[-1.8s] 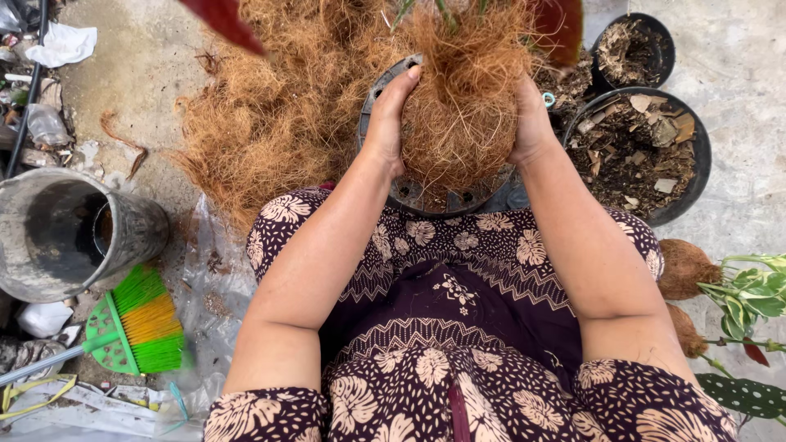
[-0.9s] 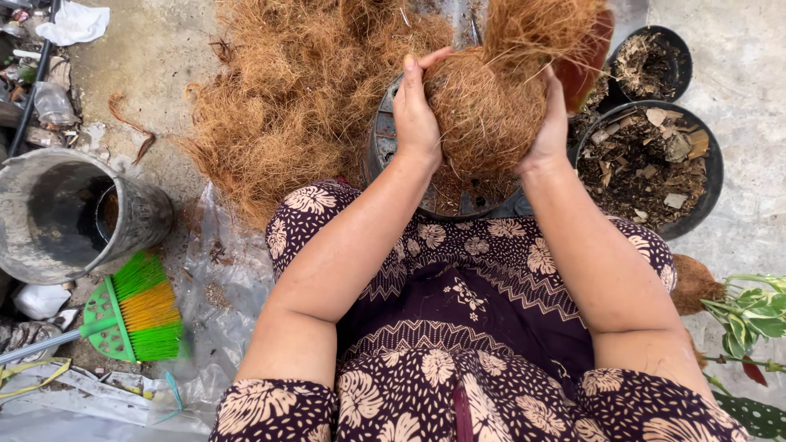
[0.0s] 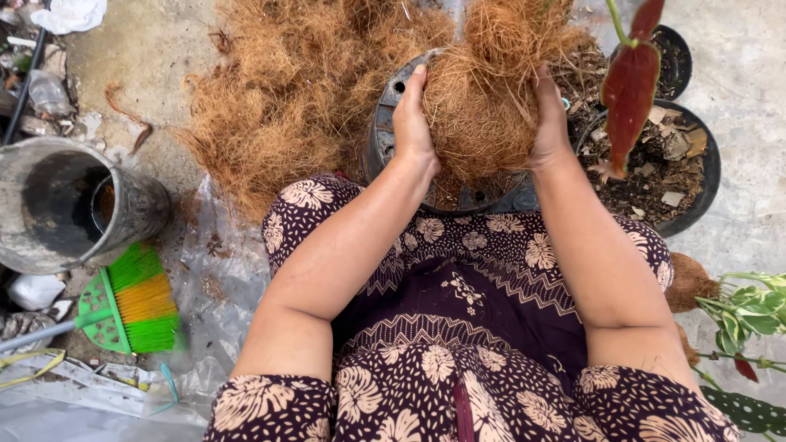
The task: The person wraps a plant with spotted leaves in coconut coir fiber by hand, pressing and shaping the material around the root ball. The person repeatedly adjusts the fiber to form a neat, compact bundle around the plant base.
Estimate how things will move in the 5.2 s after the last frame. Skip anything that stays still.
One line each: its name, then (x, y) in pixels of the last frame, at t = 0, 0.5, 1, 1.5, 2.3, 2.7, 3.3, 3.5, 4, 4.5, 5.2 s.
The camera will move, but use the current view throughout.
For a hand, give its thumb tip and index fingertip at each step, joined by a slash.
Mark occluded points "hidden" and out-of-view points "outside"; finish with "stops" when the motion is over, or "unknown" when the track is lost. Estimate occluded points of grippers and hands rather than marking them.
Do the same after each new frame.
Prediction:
spotted-leaf plant with coir-wrapped root ball: (480, 113) (489, 95) (476, 100) (480, 102) (472, 99) (484, 116) (485, 127) (483, 127) (494, 111) (499, 111) (501, 91)
left hand: (424, 69)/(422, 74) (445, 52)/(447, 49) (433, 55)/(426, 63) (439, 52)/(434, 61) (433, 56)/(416, 59) (443, 71)/(449, 62) (448, 81)/(442, 80) (448, 69)/(460, 84) (428, 73)/(446, 60) (433, 65)/(456, 59) (439, 54)/(457, 56)
right hand: (549, 69)/(541, 58) (539, 90)/(544, 27) (485, 154)/(529, 43) (477, 169)/(530, 47) (490, 154)/(522, 47) (574, 93)/(556, 71) (553, 67)/(506, 74) (542, 72)/(511, 71) (550, 66)/(504, 54) (561, 79)/(515, 64) (590, 51)/(569, 44)

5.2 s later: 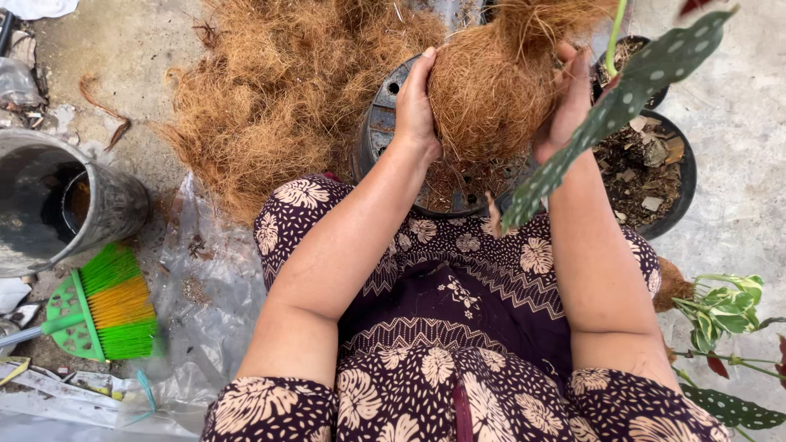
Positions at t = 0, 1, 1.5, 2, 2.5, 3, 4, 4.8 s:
spotted-leaf plant with coir-wrapped root ball: (491, 96) (483, 100) (478, 117) (481, 106) (455, 116) (459, 113) (464, 117) (460, 119)
left hand: (432, 57)/(448, 60) (425, 66)/(438, 70) (413, 91)/(424, 97) (427, 81)/(413, 81) (420, 72)/(421, 60) (432, 95)/(425, 80) (443, 87)/(447, 69) (418, 109)/(405, 84)
right hand: (578, 60)/(557, 52) (559, 57)/(538, 40) (536, 75)/(503, 64) (546, 63)/(522, 61) (505, 74)/(491, 59) (435, 137)/(500, 77) (441, 127)/(508, 75) (501, 74)/(484, 68)

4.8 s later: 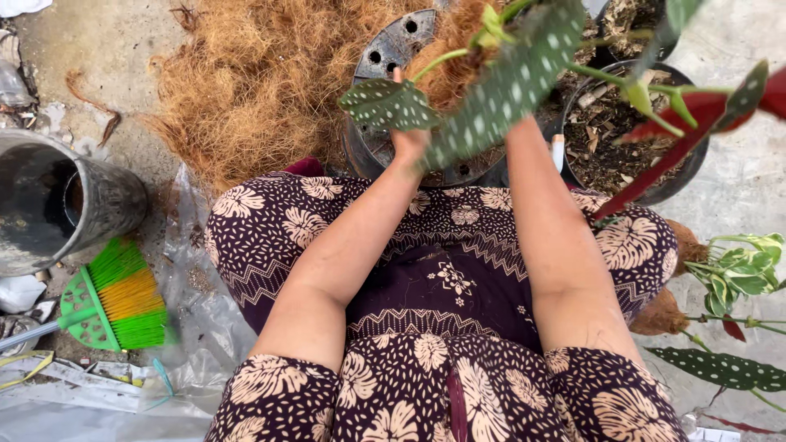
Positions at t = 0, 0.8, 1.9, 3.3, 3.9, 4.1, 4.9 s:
spotted-leaf plant with coir-wrapped root ball: (454, 88) (456, 105) (446, 96) (450, 99) (445, 96) (444, 96) (464, 100)
left hand: (409, 80)/(395, 55) (406, 57)/(424, 65) (421, 54)/(428, 57) (441, 69)/(421, 53) (400, 82)/(388, 72) (407, 92)/(394, 79) (432, 70)/(434, 46)
right hand: (493, 34)/(477, 30) (505, 56)/(510, 58) (441, 91)/(487, 38) (442, 101)/(491, 20) (475, 55)/(485, 33) (460, 62)/(463, 37) (458, 106)/(500, 57)

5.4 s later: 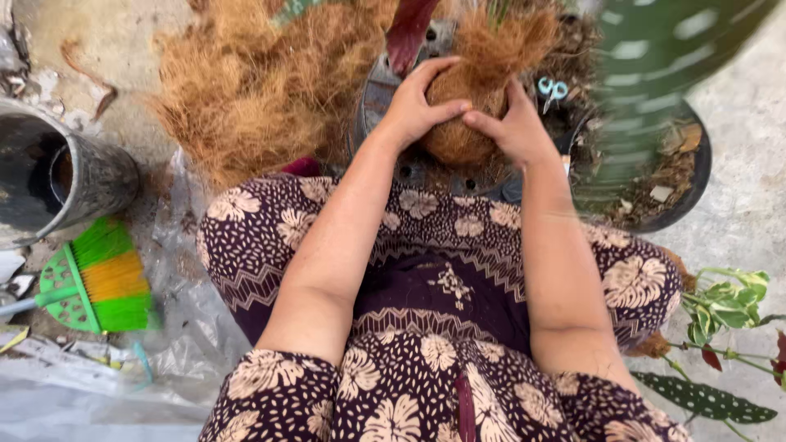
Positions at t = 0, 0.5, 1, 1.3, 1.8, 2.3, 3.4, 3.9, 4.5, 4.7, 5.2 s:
spotted-leaf plant with coir-wrapped root ball: (465, 113) (456, 110) (447, 113) (441, 111) (445, 101) (460, 116) (486, 148) (501, 120) (487, 131) (486, 123) (473, 123)
left hand: (466, 110)/(458, 58) (457, 90)/(449, 48) (450, 107)/(434, 55) (447, 102)/(429, 54) (387, 74)/(387, 60) (425, 91)/(435, 76) (449, 85)/(474, 96) (474, 87)/(471, 65) (449, 78)/(481, 87) (434, 79)/(444, 59) (468, 103)/(450, 67)
right hand: (464, 116)/(493, 64) (473, 91)/(507, 65) (458, 92)/(482, 59) (459, 89)/(478, 59) (468, 74)/(496, 40) (458, 82)/(477, 48) (511, 117)/(505, 101) (568, 78)/(547, 68) (528, 108)/(528, 87) (531, 90)/(531, 75) (497, 79)/(497, 76)

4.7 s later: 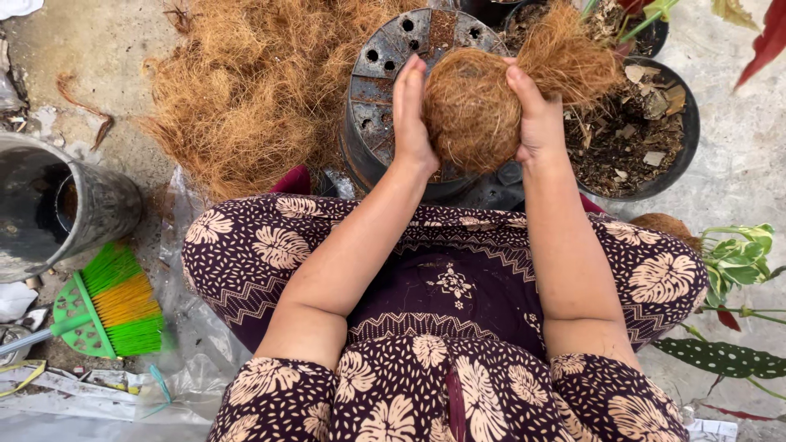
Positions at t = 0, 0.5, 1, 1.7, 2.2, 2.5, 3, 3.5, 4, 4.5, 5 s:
spotted-leaf plant with coir-wrapped root ball: (473, 110) (460, 113) (459, 119) (458, 120) (446, 117) (452, 109) (444, 106) (442, 114) (452, 124) (459, 139) (463, 118)
left hand: (417, 71)/(425, 54) (453, 92)/(431, 61) (456, 90)/(443, 55) (456, 83)/(445, 61) (421, 77)/(417, 46) (450, 100)/(425, 55) (368, 60)/(364, 38) (387, 79)/(391, 69) (396, 93)/(413, 82) (424, 96)/(437, 75) (410, 95)/(415, 55)
right hand: (512, 71)/(511, 59) (478, 67)/(478, 66) (463, 77)/(461, 73) (500, 99)/(484, 85) (484, 106)/(497, 82) (453, 105)/(491, 78) (506, 104)/(508, 90) (471, 86)/(497, 67) (468, 92)/(461, 67) (478, 108)/(478, 75) (499, 83)/(484, 69)

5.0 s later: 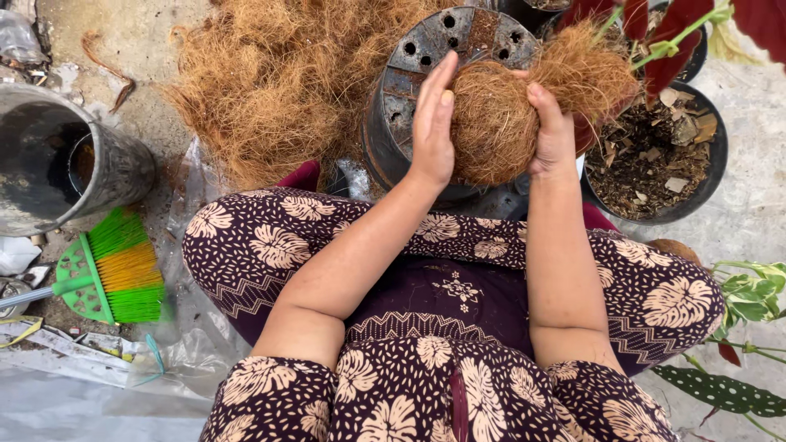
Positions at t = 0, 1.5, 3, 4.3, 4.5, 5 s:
spotted-leaf plant with coir-wrapped root ball: (490, 123) (482, 106) (497, 107) (484, 110) (485, 112) (479, 107)
left hand: (442, 93)/(450, 53) (457, 82)/(452, 41) (474, 49)/(495, 40) (455, 65)/(464, 50) (459, 75)/(459, 58) (436, 66)/(448, 50)
right hand: (531, 91)/(517, 75) (519, 78)/(522, 65) (530, 119)/(560, 89) (534, 96)/(530, 69) (529, 98)/(532, 70) (532, 94)/(533, 63)

